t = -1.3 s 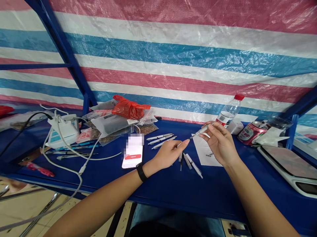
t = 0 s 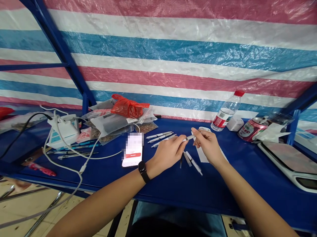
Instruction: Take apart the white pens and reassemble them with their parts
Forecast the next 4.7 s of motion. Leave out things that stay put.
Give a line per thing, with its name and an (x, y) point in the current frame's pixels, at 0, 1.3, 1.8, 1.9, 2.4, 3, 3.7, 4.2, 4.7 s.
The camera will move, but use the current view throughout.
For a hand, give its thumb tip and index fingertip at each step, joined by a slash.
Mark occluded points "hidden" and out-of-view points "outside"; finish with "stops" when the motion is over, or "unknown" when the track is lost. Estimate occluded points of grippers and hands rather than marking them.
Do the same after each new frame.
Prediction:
white pen with grey grip: (189, 138) (186, 140) (179, 132) (169, 132) (162, 135) hidden hidden hidden hidden
white pen with grey grip: hidden hidden (168, 154) (168, 154) (171, 150) (175, 146) (172, 141) (171, 154) (171, 153)
white pen with grey grip: (195, 164) (195, 164) (195, 164) (195, 164) (189, 157) (188, 155) (188, 156) (189, 158) (190, 151)
grey pen grip section: (188, 159) (188, 159) (188, 159) (188, 159) hidden hidden (181, 147) (181, 148) (184, 150)
left hand: (185, 141)/(185, 142) (184, 142)/(183, 141) (174, 136)/(173, 135) (169, 134)/(166, 134) (181, 151)/(169, 145) (174, 147)/(172, 150) (177, 141)/(172, 148) (173, 142)/(171, 144) (176, 145)/(172, 143)
right hand: (191, 128)/(199, 140) (187, 130)/(195, 147) (186, 131)/(190, 145) (182, 142)/(191, 150) (183, 152)/(190, 155) (180, 151)/(185, 155) (179, 151)/(184, 153) (180, 151)/(185, 153) (184, 144)/(185, 143)

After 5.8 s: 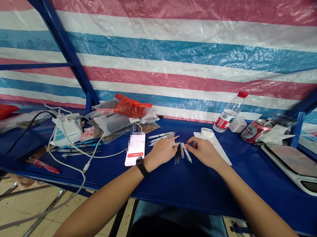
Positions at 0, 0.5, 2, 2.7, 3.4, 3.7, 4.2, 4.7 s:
white pen with grey grip: (176, 144) (178, 148) (185, 142) (195, 138) (190, 143) (188, 146) (186, 145) (190, 143)
left hand: (177, 145)/(175, 143) (173, 150)/(174, 149) (191, 142)/(185, 144) (193, 144)/(187, 152) (190, 147)/(184, 150) (191, 149)/(186, 150) (191, 147)/(182, 156) (190, 148)/(186, 153)
right hand: (185, 145)/(186, 148) (185, 145)/(187, 148) (186, 140)/(187, 139) (202, 126)/(204, 130) (192, 131)/(195, 144) (188, 134)/(196, 148) (187, 136)/(186, 141) (190, 132)/(196, 144)

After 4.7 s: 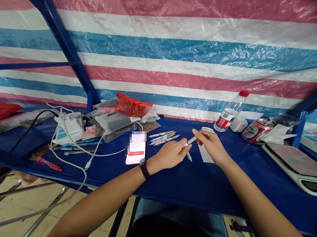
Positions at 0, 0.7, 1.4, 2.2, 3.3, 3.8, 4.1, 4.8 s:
white pen with grey grip: (190, 141) (189, 137) (169, 132) hidden hidden hidden hidden hidden
white pen with grey grip: (189, 156) (189, 156) (183, 148) (189, 137) (180, 137) (190, 145) (186, 140) (182, 140)
grey pen grip section: hidden hidden hidden hidden (190, 139) (200, 141) (205, 142) (216, 145)
thin pen refill: hidden hidden (179, 147) (185, 133) (177, 124) (197, 141) (191, 139) (191, 132)
left hand: (191, 146)/(186, 151) (187, 142)/(183, 141) (166, 135)/(171, 133) (187, 138)/(189, 139) (183, 128)/(181, 132) (192, 147)/(194, 147) (188, 143)/(190, 143) (187, 138)/(186, 143)
right hand: (190, 130)/(196, 142) (192, 129)/(198, 143) (180, 149)/(186, 150) (185, 140)/(187, 141) (182, 138)/(181, 143) (212, 118)/(208, 135) (217, 119)/(214, 130) (207, 151)/(213, 153)

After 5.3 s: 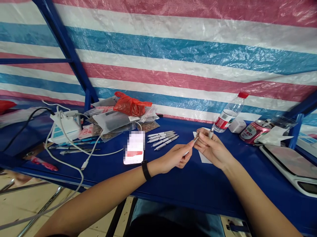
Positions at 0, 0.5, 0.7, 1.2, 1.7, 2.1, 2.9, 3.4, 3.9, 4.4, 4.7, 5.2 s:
white pen with grey grip: (188, 150) (187, 150) (184, 151) (192, 147) (189, 150) (192, 141) (188, 140) (192, 144) (190, 143) (177, 133) (187, 141) (176, 143)
grey pen grip section: (211, 132) (209, 135) (205, 137) (207, 138) (199, 139) hidden hidden hidden hidden hidden hidden hidden
left hand: (194, 137)/(185, 157) (192, 135)/(184, 156) (189, 132)/(183, 155) (198, 142)/(183, 158) (193, 148)/(189, 158) (188, 145)/(191, 144) (188, 144)/(185, 149) (190, 146)/(187, 146) (189, 147)/(185, 145) (175, 135)/(173, 137) (185, 142)/(185, 141) (174, 144)/(175, 134)
right hand: (197, 134)/(199, 138) (196, 135)/(196, 138) (193, 136)/(192, 140) (208, 125)/(206, 137) (190, 135)/(184, 144) (184, 137)/(173, 133) (190, 134)/(195, 141) (191, 132)/(199, 147) (189, 133)/(198, 146) (211, 143)/(217, 146) (192, 138)/(189, 138) (194, 132)/(194, 131)

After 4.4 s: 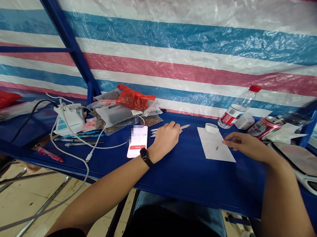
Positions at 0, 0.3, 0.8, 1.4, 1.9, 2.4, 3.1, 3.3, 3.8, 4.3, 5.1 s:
white pen with grey grip: (181, 128) (192, 136) (180, 138) hidden hidden hidden hidden hidden hidden hidden hidden
bunch of white pens: (155, 132) (155, 132) (166, 133) (189, 130) (194, 139) (195, 144) (197, 144) stops
left hand: (180, 130)/(177, 132) (190, 137)/(190, 137) (178, 139)/(179, 129) (189, 138)/(192, 136) (210, 150)/(198, 151) (209, 153)/(196, 156) (208, 154)/(198, 154) (207, 154)/(198, 153) (203, 155)/(197, 150) (200, 156)/(193, 153) (204, 156)/(193, 154)
right hand: (218, 140)/(223, 143) (198, 133)/(194, 133) (200, 127)/(199, 127) (209, 124)/(202, 127) (193, 141)/(188, 140) (194, 140)/(185, 142) (192, 141)/(183, 138) (194, 141)/(182, 140) (194, 140)/(193, 149) (188, 145)/(180, 143) (190, 145)/(186, 146)

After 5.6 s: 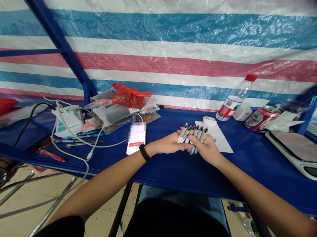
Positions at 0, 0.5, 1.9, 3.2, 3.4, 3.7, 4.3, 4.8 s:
bunch of white pens: (192, 138) (184, 134) (176, 130) (179, 130) (178, 129) (178, 128) (175, 125) (174, 125)
left hand: (198, 146)/(187, 147) (195, 139)/(193, 131) (188, 128)/(185, 130) (188, 127)/(188, 129) (190, 125)/(188, 128) (187, 124)/(187, 126) (183, 121)/(184, 123) (183, 120)/(183, 122)
right hand: (187, 135)/(180, 137) (182, 117)/(176, 120) (182, 145)/(178, 120) (181, 141)/(183, 117) (180, 139)/(183, 117) (179, 138)/(184, 118) (174, 161)/(183, 115) (175, 158)/(181, 116)

